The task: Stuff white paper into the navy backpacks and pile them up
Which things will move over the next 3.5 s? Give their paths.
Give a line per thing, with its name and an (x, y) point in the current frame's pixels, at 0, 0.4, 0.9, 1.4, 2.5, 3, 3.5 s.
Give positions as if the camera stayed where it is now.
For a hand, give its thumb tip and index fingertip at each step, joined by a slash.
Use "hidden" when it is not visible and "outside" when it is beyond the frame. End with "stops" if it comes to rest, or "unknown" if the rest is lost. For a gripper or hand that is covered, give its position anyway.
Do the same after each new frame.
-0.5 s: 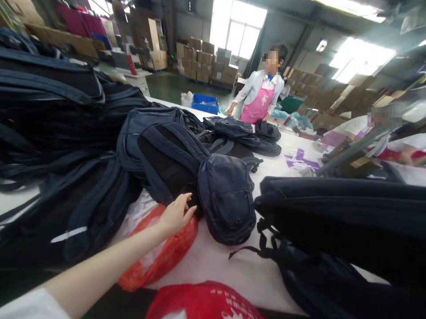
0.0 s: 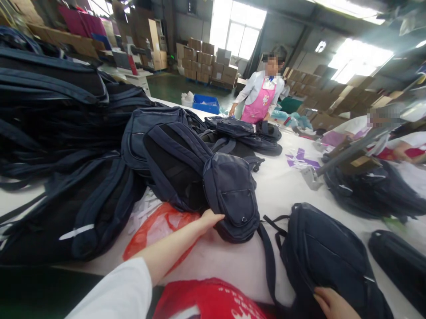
navy backpack: (329, 261) (335, 230) stops
navy backpack: (231, 197) (267, 236) (293, 255) (304, 259) (299, 271) (296, 279) (299, 265)
left hand: (228, 215)/(224, 210) (277, 230)/(270, 240) (244, 229)/(249, 215) (277, 254)/(270, 254) (264, 255)/(254, 262) (278, 250)/(284, 252) (258, 226)/(264, 219)
right hand: (308, 287)/(305, 283) (283, 254)/(283, 245) (338, 251)/(329, 248) (290, 258)/(287, 253) (347, 232)/(349, 240) (314, 270)/(317, 264) (294, 303)/(280, 289)

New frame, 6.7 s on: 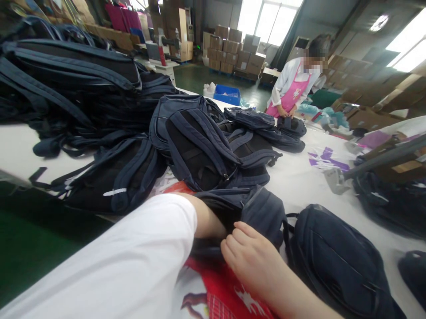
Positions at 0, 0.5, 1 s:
navy backpack: (243, 217) (254, 219) (262, 224)
right hand: (230, 249)/(229, 254) (243, 248)/(240, 254) (262, 251)/(254, 253)

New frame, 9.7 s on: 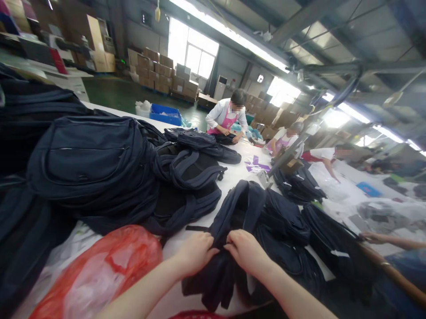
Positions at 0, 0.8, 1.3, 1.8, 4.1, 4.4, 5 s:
navy backpack: (230, 235) (228, 252) (227, 262) (230, 245) hidden (309, 224) (309, 224)
navy backpack: (87, 159) (87, 159) (87, 159) (87, 159) (84, 147) (186, 200) (265, 265)
left hand: (216, 249)/(212, 251) (214, 302)/(214, 295) (182, 306)/(194, 299) (193, 293)/(195, 269) (121, 142)/(122, 142) (172, 142)/(172, 152) (227, 238)/(227, 233)
right hand: (227, 246)/(229, 249) (270, 203)/(272, 207) (274, 217)/(276, 215) (275, 231)/(265, 224) unknown

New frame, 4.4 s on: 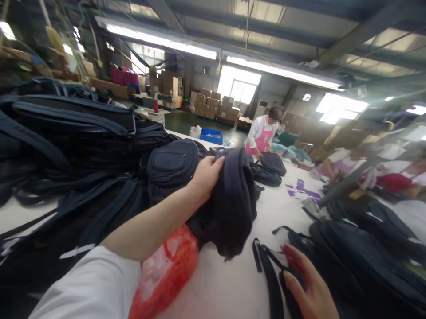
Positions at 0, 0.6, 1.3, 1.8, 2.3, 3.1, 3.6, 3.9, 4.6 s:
navy backpack: (232, 202) (310, 306) (313, 315) (293, 275) (291, 257) (249, 277) (253, 281) (252, 282) (259, 285)
left hand: (226, 158)/(224, 165) (263, 257)/(263, 251) (261, 270)/(260, 276) (244, 237)/(241, 227) (255, 274)/(254, 266) (259, 259)/(252, 265) (265, 272)/(258, 278) (264, 275)/(255, 279) (223, 255)/(220, 267)
right hand: (283, 276)/(284, 253) (351, 318)/(362, 296) outside (362, 277)/(348, 271) (359, 271)/(346, 259) (264, 290)/(262, 273) (272, 286)/(270, 288) (291, 271)/(288, 274) (318, 267)/(310, 269)

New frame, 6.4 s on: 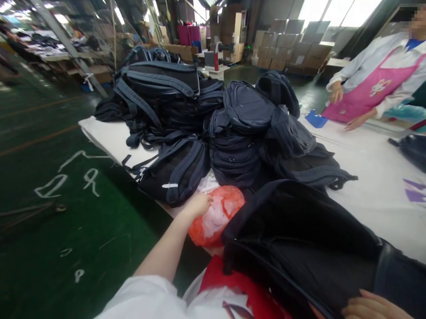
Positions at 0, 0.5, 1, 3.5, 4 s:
navy backpack: hidden hidden (333, 271) (296, 278) (304, 291)
crumpled white paper: hidden (213, 188) (248, 242) hidden hidden
left hand: (210, 204)/(213, 204) (207, 184)/(207, 192) (250, 225)/(258, 223) unknown

